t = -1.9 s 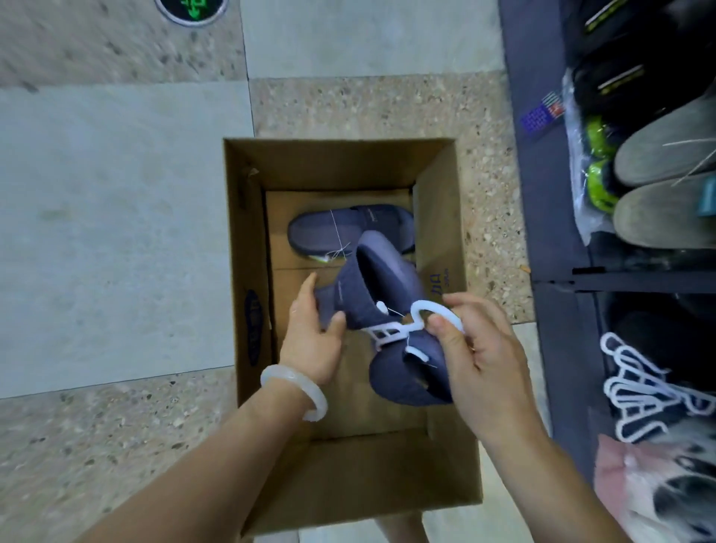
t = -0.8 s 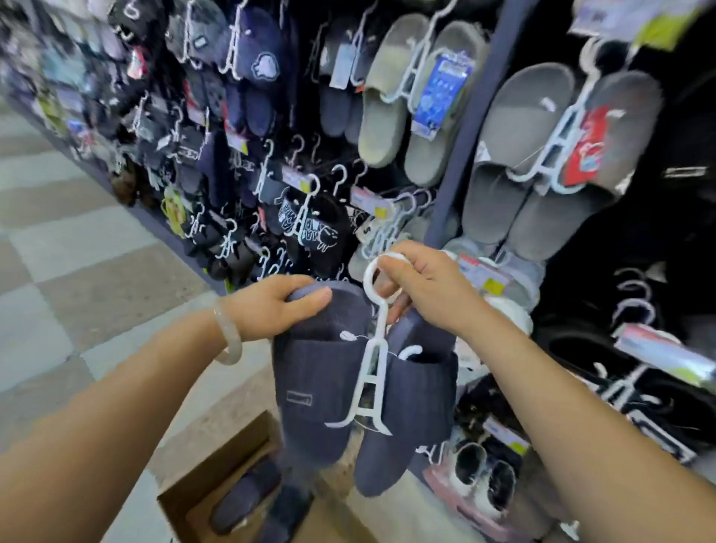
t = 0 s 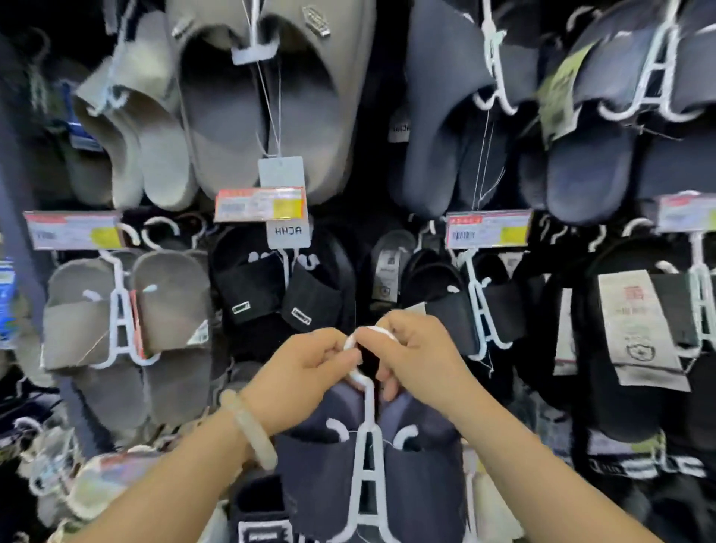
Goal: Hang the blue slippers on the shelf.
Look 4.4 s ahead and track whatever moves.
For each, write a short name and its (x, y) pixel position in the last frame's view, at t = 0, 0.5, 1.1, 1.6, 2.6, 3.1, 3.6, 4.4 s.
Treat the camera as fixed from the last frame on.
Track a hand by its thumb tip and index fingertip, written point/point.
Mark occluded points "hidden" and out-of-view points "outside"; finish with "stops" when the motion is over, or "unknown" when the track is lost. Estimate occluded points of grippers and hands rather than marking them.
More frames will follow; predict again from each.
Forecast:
blue slippers with white hanger: (369, 476) (407, 417) (486, 387) (478, 349) (460, 347) (460, 345) (455, 340) hidden
left hand: (355, 354)/(352, 373) (393, 321)/(393, 336) (474, 268)/(473, 282) (457, 239)/(474, 234) (474, 294)/(445, 243) (470, 296)/(434, 255) (458, 339)/(423, 281) outside
right hand: (354, 328)/(378, 352) (417, 321)/(421, 344) (496, 268)/(493, 284) (489, 241)/(475, 244) (469, 249)/(494, 259) (484, 260)/(490, 254) (464, 302)/(470, 289) outside

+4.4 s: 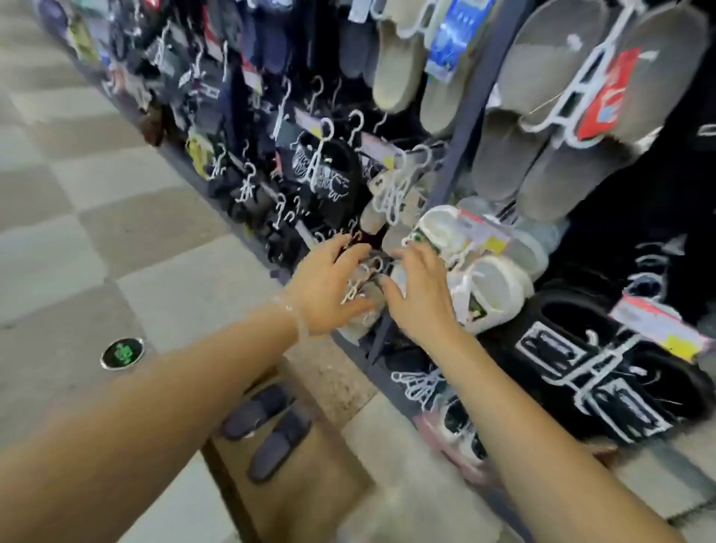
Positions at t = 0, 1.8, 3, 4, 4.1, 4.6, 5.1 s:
pair of blue slippers: (268, 429) (270, 432) (282, 450) (345, 432) (344, 431) (344, 427) (345, 424)
left hand: (377, 302)/(362, 250) (267, 419)/(255, 418) unknown
right hand: (384, 273)/(390, 253) (277, 445)/(296, 418) (296, 437)/(307, 424) (373, 423)/(377, 420) (383, 415)/(385, 414) (395, 390)/(399, 394) (404, 402)/(403, 405)

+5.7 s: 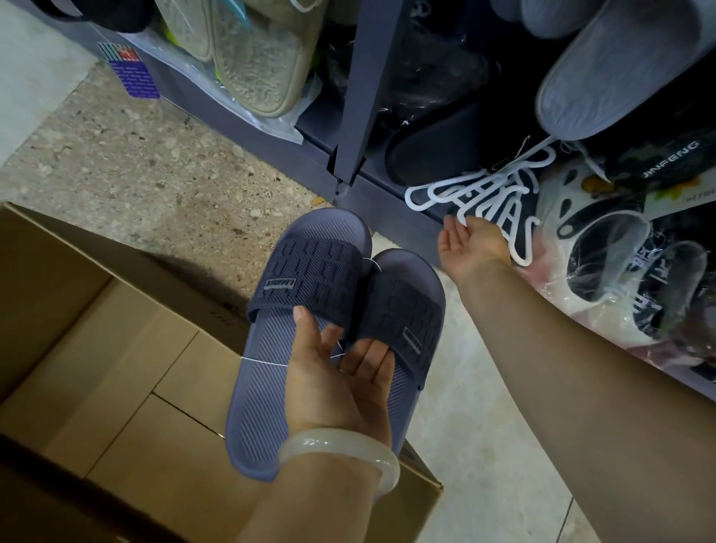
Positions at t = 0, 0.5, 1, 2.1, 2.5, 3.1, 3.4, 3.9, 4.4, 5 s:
pair of blue slippers: (339, 338) (340, 342) (339, 344) (347, 340) (351, 333) (357, 327) (359, 329) (308, 339) (18, 361) outside
white plastic hanger: (503, 207) (512, 206) (565, 208) (595, 197) (586, 212) (640, 179) (629, 170) (439, 289) (130, 352) outside
white plastic hanger: (479, 196) (479, 196) (523, 201) (522, 210) (515, 212) (536, 218) (503, 238) stops
left hand: (306, 304)/(345, 319) (302, 305)/(345, 307) (302, 301)/(341, 310) (312, 307)/(346, 339) (321, 300)/(353, 327) (329, 297)/(362, 319) (324, 300)/(356, 318) (266, 304)/(314, 325) outside/(100, 340) outside
right hand: (462, 217)/(454, 214) (487, 226)/(491, 229) (516, 216)/(530, 215) (550, 213)/(568, 207) (541, 232)/(552, 228) (631, 179)/(629, 192) (631, 178)/(616, 188) (461, 371)/(444, 368) (79, 482)/(98, 460) outside

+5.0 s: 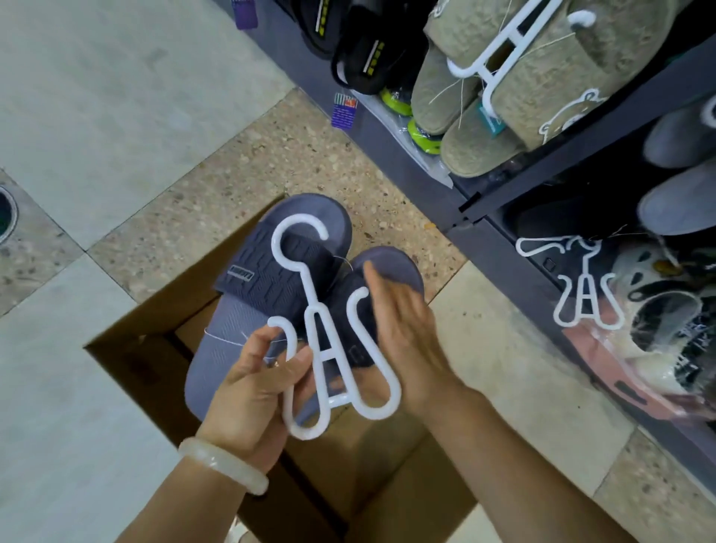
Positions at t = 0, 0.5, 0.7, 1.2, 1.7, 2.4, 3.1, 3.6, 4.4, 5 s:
pair of blue slippers: (304, 311) (336, 312) (326, 299) (320, 298) (311, 312) (372, 264) hidden hidden hidden hidden
white plastic hanger: (324, 336) (305, 359) (307, 327) (334, 330) (342, 351) (400, 255) hidden hidden hidden hidden
left hand: (317, 355)/(302, 331) (293, 377)/(283, 336) (294, 345)/(279, 308) (322, 365)/(319, 333) (300, 326)/(281, 404) (274, 332)/(323, 326) unknown
right hand: (338, 360)/(366, 263) (362, 321)/(382, 226) (340, 345)/(348, 223) (360, 253)/(347, 254) (384, 264)/(373, 290) (546, 18)/(531, 111) unknown

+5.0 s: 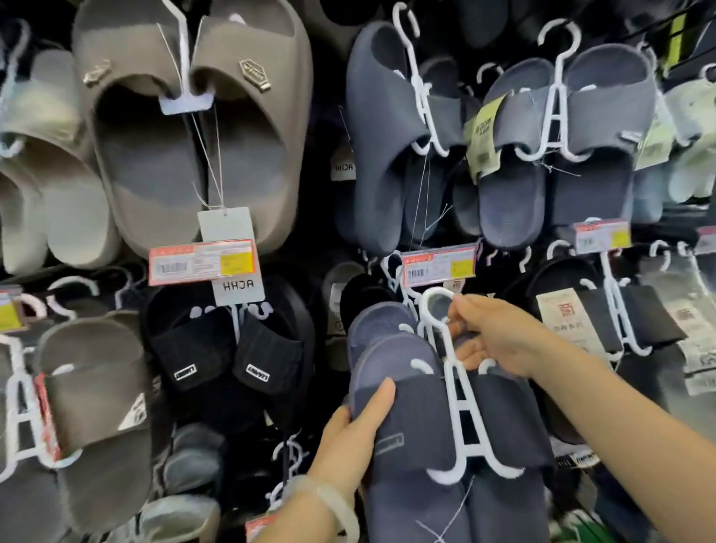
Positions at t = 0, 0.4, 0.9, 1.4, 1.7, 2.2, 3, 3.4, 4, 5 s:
pair of blue slippers: (450, 448) (431, 397) (432, 409) (431, 401) (431, 386) (425, 377) (426, 382) (425, 389) (428, 394) (429, 401)
white plastic hanger: (459, 392) (436, 345) (442, 354) (443, 351) (434, 348) (435, 349) (430, 349) (432, 349) (438, 351) (438, 351)
left hand: (399, 381)/(392, 393) (384, 337)/(370, 353) (390, 350)/(375, 362) (424, 458)/(366, 367) (399, 436)/(357, 350) (404, 433)/(361, 365) (402, 435)/(362, 366) (407, 445)/(342, 364) (417, 455)/(348, 368) (221, 369)/(197, 390)
right hand: (452, 295)/(448, 317) (427, 278)/(414, 281) (446, 289)/(445, 292) (464, 425)/(493, 340) (471, 405)/(498, 320) (474, 406)/(495, 337) (468, 394)/(491, 335) (464, 424)/(502, 347) (450, 445)/(506, 358) (261, 430)/(274, 410)

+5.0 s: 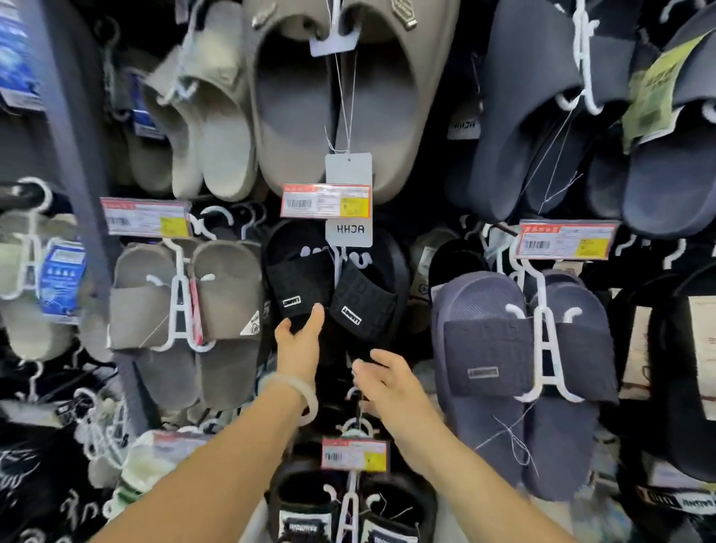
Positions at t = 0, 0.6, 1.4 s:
left hand: (322, 304)/(298, 319) (296, 304)/(305, 305) (298, 315)/(313, 323)
right hand: (352, 362)/(363, 350) (397, 310)/(385, 317) (384, 332)/(379, 343)

